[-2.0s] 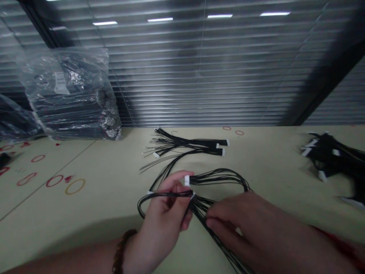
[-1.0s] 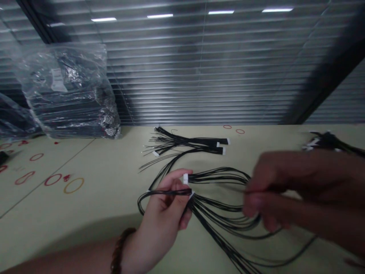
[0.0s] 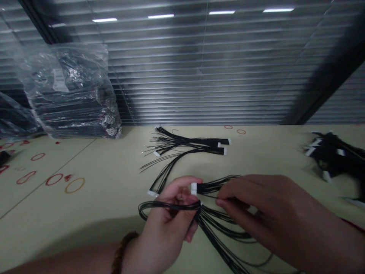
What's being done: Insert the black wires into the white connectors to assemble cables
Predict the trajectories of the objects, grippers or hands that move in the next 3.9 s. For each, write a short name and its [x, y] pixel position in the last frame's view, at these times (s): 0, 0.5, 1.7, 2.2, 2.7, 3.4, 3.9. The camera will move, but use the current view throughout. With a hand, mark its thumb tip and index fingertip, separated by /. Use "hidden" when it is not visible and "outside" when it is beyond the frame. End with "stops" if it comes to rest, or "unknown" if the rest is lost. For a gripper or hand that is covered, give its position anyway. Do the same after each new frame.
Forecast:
black wire harness with white connectors: [205, 210] [198, 196] [202, 204] [202, 201] [202, 202] [204, 206] [208, 215]
left hand: [200, 196]/[199, 186] [193, 186]/[189, 174] [197, 193]/[198, 184] [196, 190]/[194, 178] [196, 190]/[193, 177] [198, 194]/[197, 183] [203, 199]/[207, 194]
right hand: [225, 202]/[225, 211] [242, 217]/[239, 226] [210, 216]/[214, 232] unknown

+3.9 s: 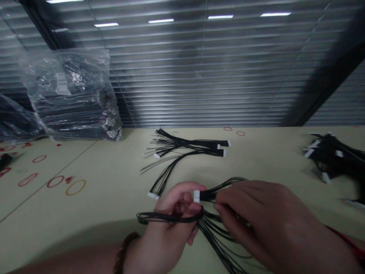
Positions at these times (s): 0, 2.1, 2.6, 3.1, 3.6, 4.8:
black wire harness with white connectors: [207, 215] [199, 200] [206, 211] [208, 216] stops
left hand: [201, 200]/[206, 195] [193, 190]/[190, 176] [202, 201]/[199, 187] [205, 205]/[204, 196] [205, 208]/[203, 193] [203, 200]/[200, 202]

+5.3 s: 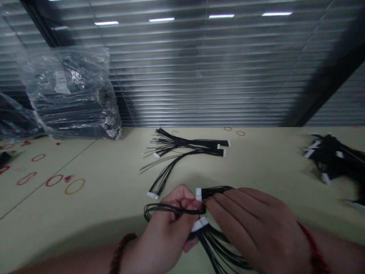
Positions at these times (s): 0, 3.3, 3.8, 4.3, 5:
black wire harness with white connectors: [208, 227] [208, 218] [206, 217] [199, 200] [203, 208]
left hand: [207, 207]/[195, 213] [200, 200]/[204, 189] [204, 199]/[202, 188] [195, 188]/[189, 174] [202, 191]/[197, 184]

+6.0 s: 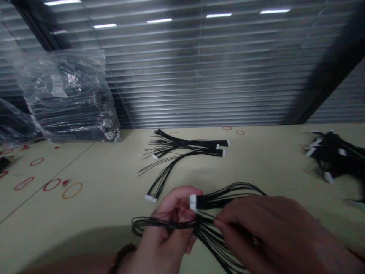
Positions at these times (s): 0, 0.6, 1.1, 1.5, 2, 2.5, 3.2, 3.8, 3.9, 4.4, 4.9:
black wire harness with white connectors: [203, 223] [203, 224] [206, 226] [204, 223] [208, 231] [197, 206] [198, 213] stops
left hand: [195, 205]/[199, 197] [194, 205]/[201, 201] [200, 207]/[203, 205] [199, 203]/[200, 197] [204, 209]/[207, 207] [193, 193]/[188, 182] [197, 198]/[192, 191] [196, 203]/[194, 193] [196, 204]/[195, 193] [194, 199]/[194, 191] [193, 197]/[195, 191]
right hand: [229, 215]/[222, 232] [232, 219]/[223, 232] [229, 220]/[220, 237] [236, 221]/[228, 241] [227, 221]/[221, 241] [229, 241]/[227, 263] [210, 231]/[212, 260] [213, 225]/[223, 248] [212, 226]/[221, 248] [212, 235]/[205, 240] [218, 228]/[211, 243]

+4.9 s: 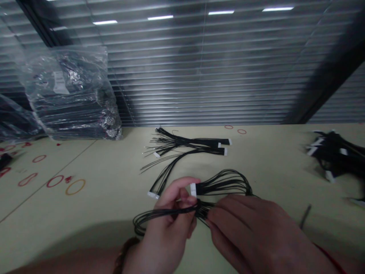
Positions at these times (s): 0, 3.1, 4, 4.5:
black wire harness with white connectors: [202, 209] [199, 205] [204, 218] [208, 224]
left hand: [197, 193]/[199, 187] [194, 194]/[190, 181] [199, 199]/[198, 193] [200, 206]/[206, 201]
right hand: [222, 223]/[215, 237] [268, 184]/[274, 202] [237, 214]/[226, 226] [233, 220]/[218, 230]

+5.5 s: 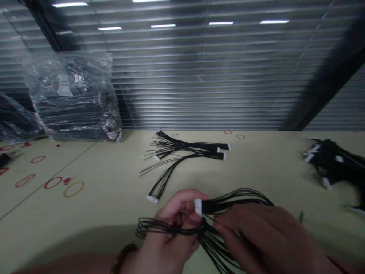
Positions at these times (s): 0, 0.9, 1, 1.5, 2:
left hand: [204, 209]/[207, 208] [203, 214]/[210, 211] [201, 211]/[206, 207] [212, 212]/[212, 213] [208, 208]/[201, 197]
right hand: [234, 224]/[224, 240] [229, 240]/[219, 235] [229, 234]/[218, 229] [229, 233]/[215, 228] [221, 223]/[232, 245]

